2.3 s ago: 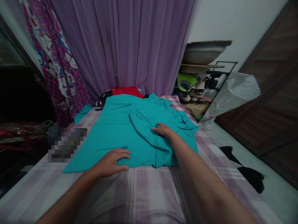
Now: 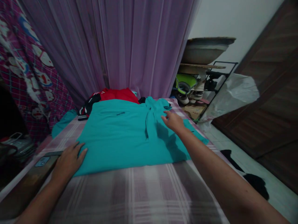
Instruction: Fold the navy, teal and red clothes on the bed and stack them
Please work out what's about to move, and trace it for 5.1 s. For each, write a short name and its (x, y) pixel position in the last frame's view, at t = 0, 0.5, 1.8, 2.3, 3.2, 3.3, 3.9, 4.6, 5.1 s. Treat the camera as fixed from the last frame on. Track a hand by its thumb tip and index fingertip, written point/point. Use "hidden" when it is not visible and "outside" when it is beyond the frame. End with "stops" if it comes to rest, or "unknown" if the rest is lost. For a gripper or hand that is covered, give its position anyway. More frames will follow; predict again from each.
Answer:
teal long-sleeved shirt: (133, 134) (134, 139) (135, 136) (138, 139) (137, 139) (138, 141) (140, 139) (141, 137) (142, 139)
left hand: (86, 149)/(84, 144) (85, 151)/(84, 146) (84, 149)/(83, 147) (85, 156)/(84, 155) (128, 141)/(128, 137) (140, 128)/(139, 125) (146, 114)/(143, 110) (160, 114)/(158, 103) (131, 94)/(129, 90)
right hand: (162, 116)/(164, 112) (151, 112)/(152, 110) (193, 142)/(193, 142) (198, 154)/(201, 154) (169, 149)/(169, 140) (173, 151)/(171, 142) stops

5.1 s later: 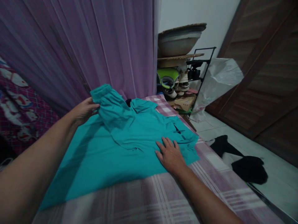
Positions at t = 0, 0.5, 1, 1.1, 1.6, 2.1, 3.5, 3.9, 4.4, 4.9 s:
teal long-sleeved shirt: (122, 146) (121, 147) (122, 145) (117, 149) (119, 147) (118, 146) (117, 153) stops
left hand: (102, 102)/(102, 99) (68, 153)/(70, 152) unknown
right hand: (156, 151)/(156, 142) (165, 145)/(165, 139) (170, 140)/(168, 138) (173, 141)/(169, 138) (181, 157)/(172, 155) (107, 161)/(106, 150) (54, 197)/(56, 180) (55, 198)/(58, 182) (60, 192)/(63, 182) (62, 191)/(64, 181)

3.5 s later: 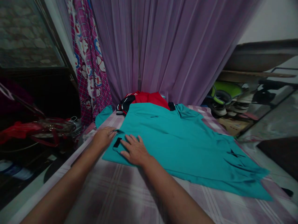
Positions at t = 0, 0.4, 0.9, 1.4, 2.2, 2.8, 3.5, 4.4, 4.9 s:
left hand: (117, 133)/(118, 131) (119, 142)/(123, 141) (113, 150)/(119, 146) (118, 135)/(119, 127) (126, 140)/(124, 133) (134, 143)/(132, 135) (134, 144)/(133, 137) (122, 171)/(125, 167) (171, 146)/(172, 140)
right hand: (122, 154)/(121, 143) (119, 155)/(119, 145) (122, 153)/(122, 147) (123, 153)/(122, 146) (132, 150)/(131, 143) (194, 153)/(191, 146) (234, 179)/(225, 168) (274, 207)/(256, 199) (241, 184)/(240, 183)

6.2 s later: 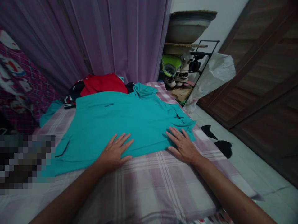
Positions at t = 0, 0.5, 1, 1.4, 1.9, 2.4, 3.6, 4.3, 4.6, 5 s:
left hand: (131, 156)/(134, 140) (117, 160)/(122, 146) (88, 151)/(85, 140) (89, 150)/(87, 140) (88, 150)/(87, 139) (88, 150)/(86, 139) (84, 156)/(89, 148) (57, 155)/(60, 155) (59, 156)/(60, 154) (52, 156)/(55, 154)
right hand: (167, 147)/(163, 134) (169, 145)/(163, 139) (123, 141)/(121, 131) (140, 132)/(141, 124) (156, 135)/(152, 128) (150, 137)/(147, 127) (151, 140)/(148, 132) stops

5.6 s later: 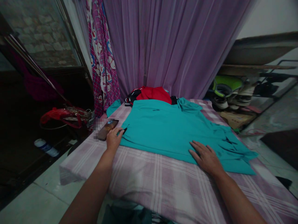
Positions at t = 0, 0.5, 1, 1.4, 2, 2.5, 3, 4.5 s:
left hand: (123, 130)/(123, 129) (124, 134)/(126, 134) (124, 128)/(124, 130) (132, 131)/(130, 126) (126, 134)/(125, 130) (120, 131)/(120, 132) (121, 137)/(125, 135) (145, 133)/(143, 126)
right hand: (191, 150)/(188, 143) (190, 150)/(188, 143) (191, 150)/(188, 143) (191, 150)/(189, 143) (190, 150)/(188, 143) (190, 150)/(188, 143) (190, 151)/(188, 143) (181, 140)/(179, 133)

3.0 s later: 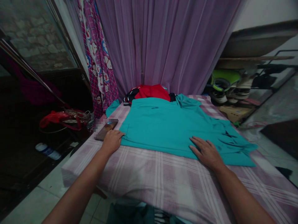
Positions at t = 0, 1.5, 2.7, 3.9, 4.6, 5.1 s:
teal long-sleeved shirt: (167, 128) (166, 129) (163, 129) (168, 131) (168, 133) (167, 134)
left hand: (121, 137)/(125, 134) (145, 132)/(143, 125) (142, 123)/(141, 122) unknown
right hand: (191, 147)/(188, 139) (181, 137)/(179, 130) (191, 119)/(190, 119) (211, 114)/(214, 116) (212, 132)/(217, 135) (210, 121)/(210, 120)

